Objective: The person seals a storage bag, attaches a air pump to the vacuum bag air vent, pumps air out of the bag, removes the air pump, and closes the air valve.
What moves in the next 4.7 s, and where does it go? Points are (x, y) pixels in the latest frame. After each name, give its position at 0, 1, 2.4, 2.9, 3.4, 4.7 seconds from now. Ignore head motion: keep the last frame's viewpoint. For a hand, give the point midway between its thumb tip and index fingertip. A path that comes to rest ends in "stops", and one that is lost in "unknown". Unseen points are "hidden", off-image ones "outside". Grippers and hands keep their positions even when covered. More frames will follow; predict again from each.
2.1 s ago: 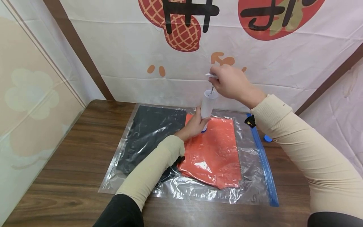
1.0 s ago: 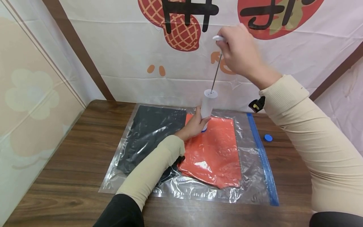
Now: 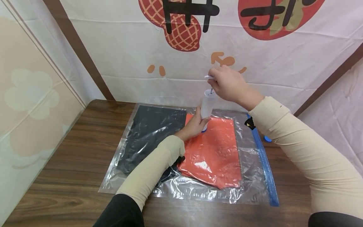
right hand: (202, 81) (211, 39) (202, 85) (209, 49) (213, 40) (203, 73)

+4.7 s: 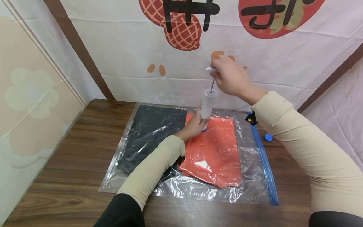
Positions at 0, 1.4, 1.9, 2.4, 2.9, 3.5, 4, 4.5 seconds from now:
right hand: (204, 72) (207, 56) (201, 85) (200, 88) (201, 95) (200, 97) (201, 98) (203, 105)

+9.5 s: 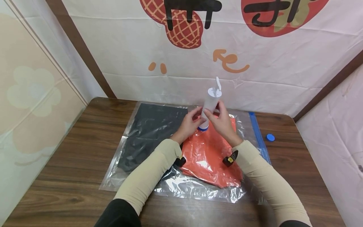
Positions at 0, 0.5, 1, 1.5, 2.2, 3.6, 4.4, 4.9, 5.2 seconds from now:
white hand air pump: (210, 105) (209, 104) (210, 105) (209, 104) (211, 103) (146, 114) (91, 134) (97, 135) (100, 135)
left hand: (198, 113) (195, 113) (199, 114) (196, 114) (200, 113) (137, 122) (78, 140) unknown
right hand: (201, 104) (203, 104) (200, 105) (202, 104) (204, 101) (216, 145) stops

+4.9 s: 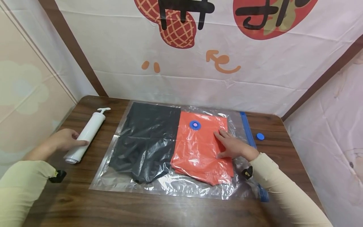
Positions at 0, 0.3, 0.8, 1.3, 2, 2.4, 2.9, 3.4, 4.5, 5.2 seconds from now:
white hand air pump: (88, 133) (92, 134) (97, 133) stops
blue round valve cap: (260, 136) (260, 136) (260, 136) (260, 136) (260, 136) (260, 136) (260, 136) (260, 136) (260, 136) (258, 126)

